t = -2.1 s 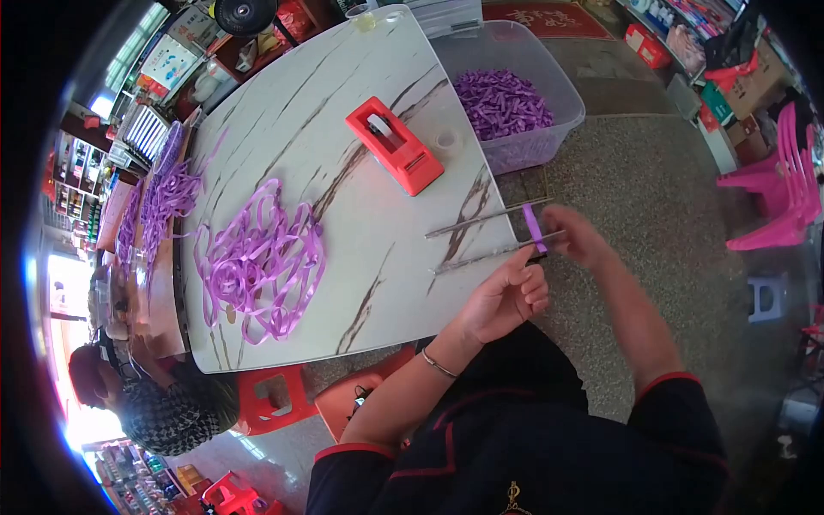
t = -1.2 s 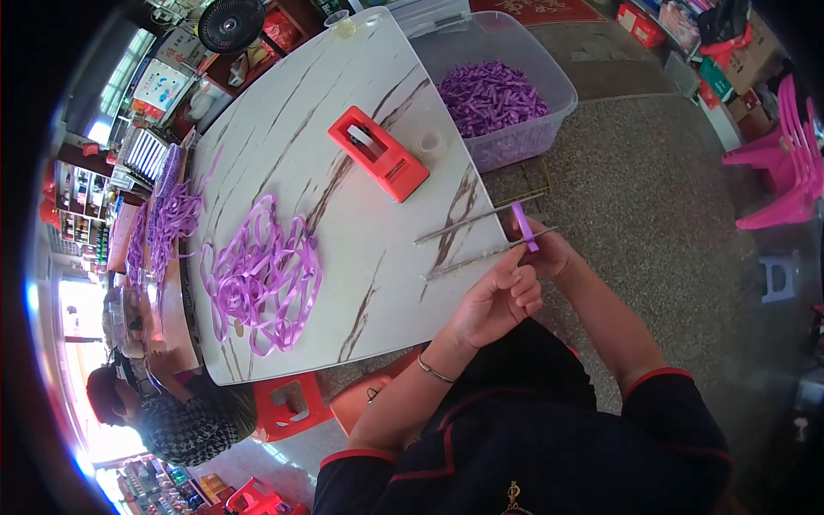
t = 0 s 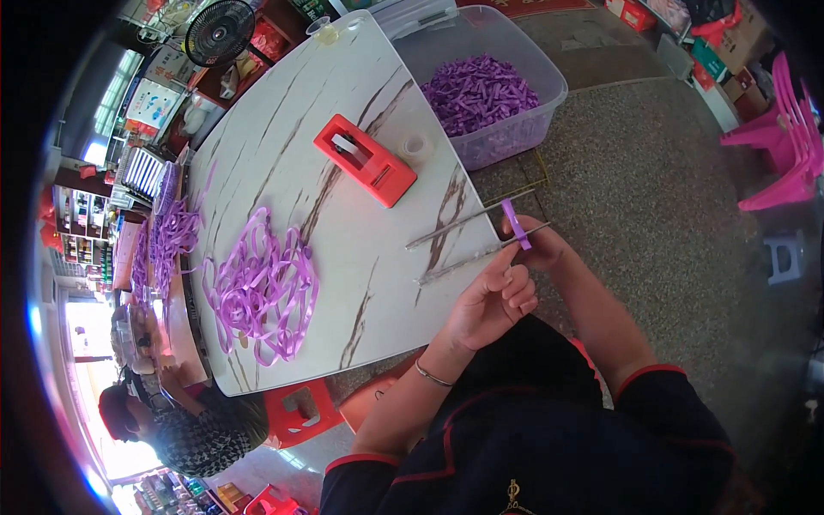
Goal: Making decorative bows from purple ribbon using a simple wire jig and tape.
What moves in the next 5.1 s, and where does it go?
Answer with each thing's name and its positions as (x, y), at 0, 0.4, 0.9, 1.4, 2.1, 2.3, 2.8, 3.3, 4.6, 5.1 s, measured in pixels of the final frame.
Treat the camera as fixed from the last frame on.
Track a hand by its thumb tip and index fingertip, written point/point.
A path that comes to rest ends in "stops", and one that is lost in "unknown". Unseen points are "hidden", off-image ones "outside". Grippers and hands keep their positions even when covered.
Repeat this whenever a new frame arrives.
small purple ribbon bow: (515, 224) (516, 226) (515, 223) (516, 222) (533, 215) (554, 202) (426, 63) (315, 113) stops
purple ribbon loop: hidden hidden hidden hidden hidden hidden hidden (304, 282) (589, 314) (593, 281)
left hand: (506, 277)/(524, 241) (507, 277)/(527, 239) (505, 278)/(520, 241) (505, 277)/(521, 243) (514, 266)/(523, 250) (501, 288)/(524, 255) (329, 286)/(315, 286) (348, 286)/(348, 282) (436, 249)/(453, 227) (605, 257)/(614, 269)
right hand: (516, 221)/(504, 228) (506, 224)/(500, 235) (531, 208)/(537, 215) (519, 216)/(526, 223) (526, 195)/(512, 208) (538, 185)/(530, 199) (407, 59)/(413, 52) (355, 270)/(328, 269) (663, 275)/(633, 189) (622, 248)/(613, 180)

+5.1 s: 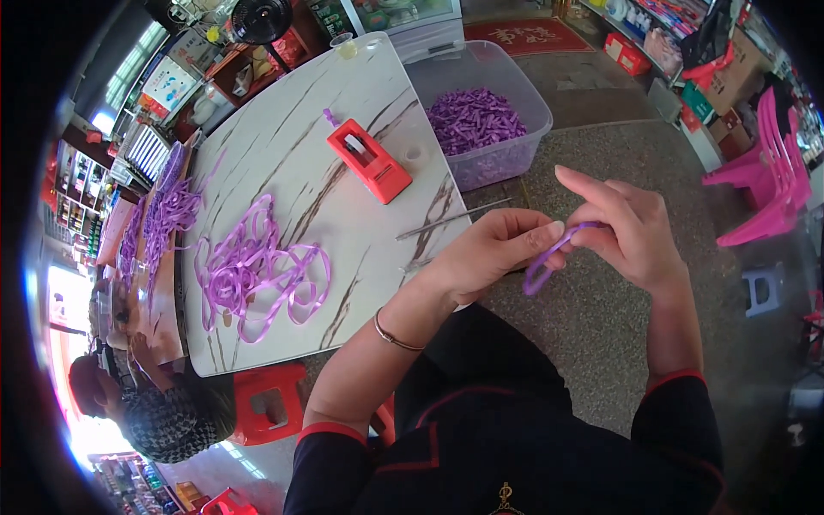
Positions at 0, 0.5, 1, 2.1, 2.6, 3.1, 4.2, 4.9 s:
purple ribbon loop: (551, 252) (524, 244) (524, 263) (527, 258) (523, 271) (510, 295) (500, 293) (507, 282)
left hand: (559, 231)/(570, 248) (551, 215)/(561, 219) (523, 193)/(538, 211) (432, 289)/(436, 289) (447, 292)/(462, 271) (468, 304)/(474, 304) (486, 280)/(490, 293) (505, 276)/(511, 287)
right hand: (576, 228)/(563, 169) (559, 234)/(547, 229) (534, 326)/(531, 318) (572, 259)/(600, 207) (495, 313)/(496, 238) (497, 283)/(500, 275) (515, 281)/(520, 272) (529, 283)/(533, 280)

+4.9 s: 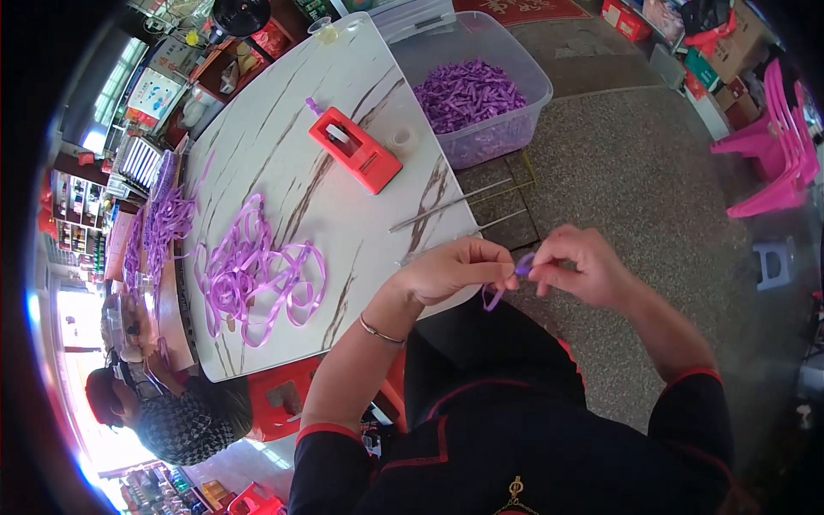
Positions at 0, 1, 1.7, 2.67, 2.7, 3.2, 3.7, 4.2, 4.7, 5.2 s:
purple ribbon loop: (512, 274) (492, 195) (500, 219) (525, 278) (526, 278) (525, 281) (530, 296) (529, 289) (521, 217) (465, 156)
left hand: (510, 269)/(517, 280) (475, 181)/(474, 178) (484, 190)/(477, 186) (477, 181)/(471, 180) (477, 182)/(471, 180) (479, 184)/(471, 183) (480, 183)/(472, 183) (479, 181)/(470, 179) (479, 187)/(471, 187) (467, 176)/(461, 181)
right hand: (536, 276)/(540, 272) (503, 207)/(500, 212) (513, 248)/(510, 252) (559, 375)/(556, 376) (559, 375)/(556, 375) (560, 377)/(556, 374) (561, 402)/(559, 398) (564, 391)/(560, 392) (593, 262)/(557, 224) (433, 81)/(420, 87)

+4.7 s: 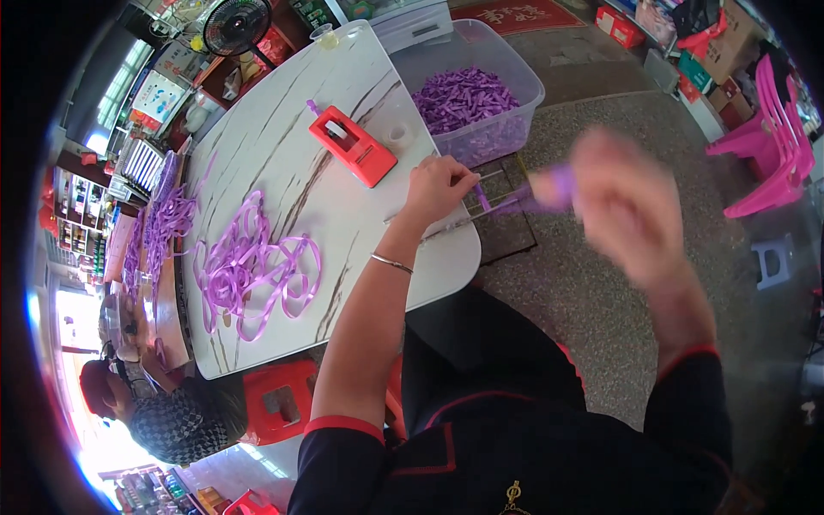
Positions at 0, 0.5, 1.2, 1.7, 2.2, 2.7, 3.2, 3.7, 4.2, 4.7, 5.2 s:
purple ribbon loop: (512, 201) (460, 151) (497, 228) (489, 191) (477, 182) (489, 204) (489, 203) (488, 198) stops
left hand: (473, 181)/(466, 181) (461, 169)/(456, 175) (476, 185)/(471, 186) (470, 176)/(466, 180) (462, 168)/(458, 174) (476, 185)/(471, 186) (477, 183)/(468, 184) (467, 202)/(482, 212) (476, 225)/(493, 219) (478, 239)/(493, 220) (480, 243)/(496, 216)
right hand: (576, 217)/(539, 185) (429, 80)/(417, 87) (526, 285)/(522, 285) (504, 172)/(488, 179) (469, 142)/(459, 149) (497, 221)/(491, 224) (499, 221)/(497, 223) (498, 220)/(498, 225) (504, 211)/(501, 220) (378, 134)/(382, 131) (354, 144)/(363, 145)

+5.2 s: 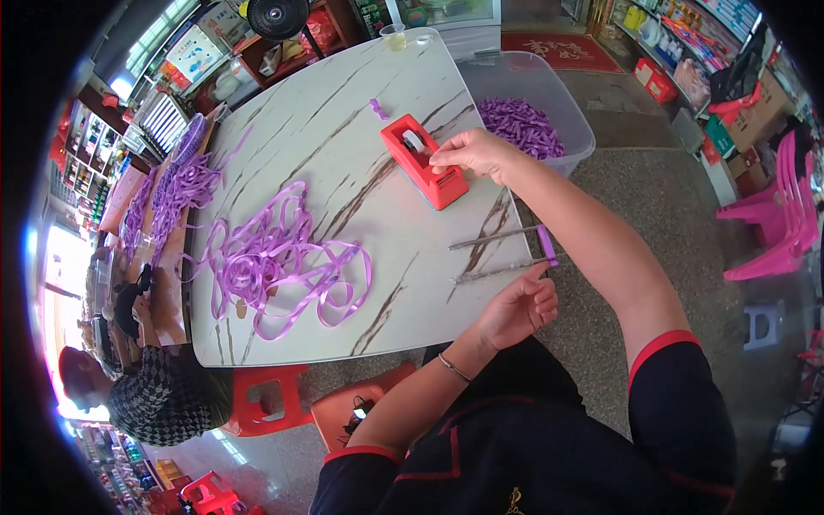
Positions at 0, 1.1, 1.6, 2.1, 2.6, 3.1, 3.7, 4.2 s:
right hand: (428, 163)/(432, 164) (459, 191)/(464, 192) (509, 203)/(516, 202) (549, 241)/(559, 239) (551, 245)/(558, 240) (550, 234)/(570, 224) (536, 244)/(520, 243) (538, 244)/(531, 249)

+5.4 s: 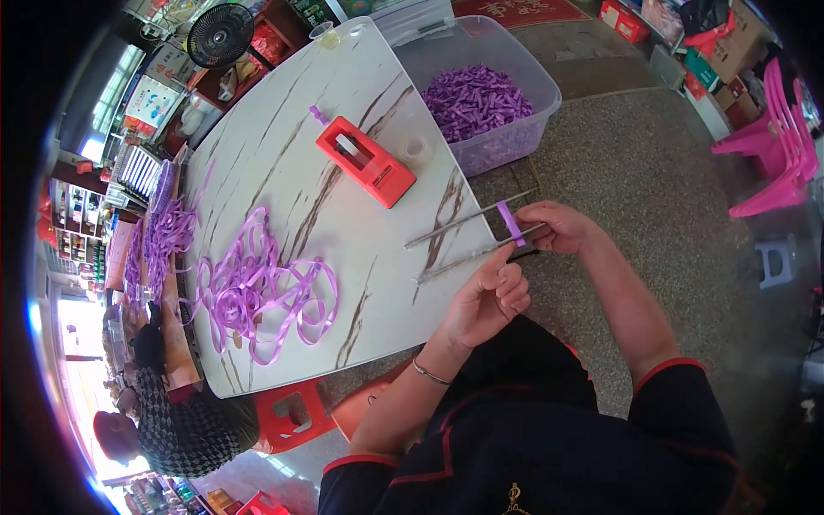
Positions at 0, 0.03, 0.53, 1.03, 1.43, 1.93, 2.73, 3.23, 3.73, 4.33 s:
purple ribbon loop: (510, 224) (510, 224) (511, 224) (512, 224) (513, 221) (512, 223) (514, 223) (512, 223) (564, 205) (522, 291)
left hand: (501, 275)/(521, 240) (501, 275)/(521, 240) (502, 274)/(529, 241) (502, 273)/(524, 241) (504, 273)/(521, 242) (504, 274)/(521, 242) (505, 274)/(521, 241) (501, 271)/(519, 243) (508, 264)/(533, 239) (500, 296)/(505, 269)
right hand: (522, 212)/(513, 219) (521, 213)/(512, 221) (503, 222)/(498, 230) (496, 220)/(491, 231) (534, 195)/(528, 215) (515, 217)/(530, 216) (512, 216)/(510, 220) (521, 202)/(500, 214) (562, 194)/(546, 201) (527, 293)/(492, 257)

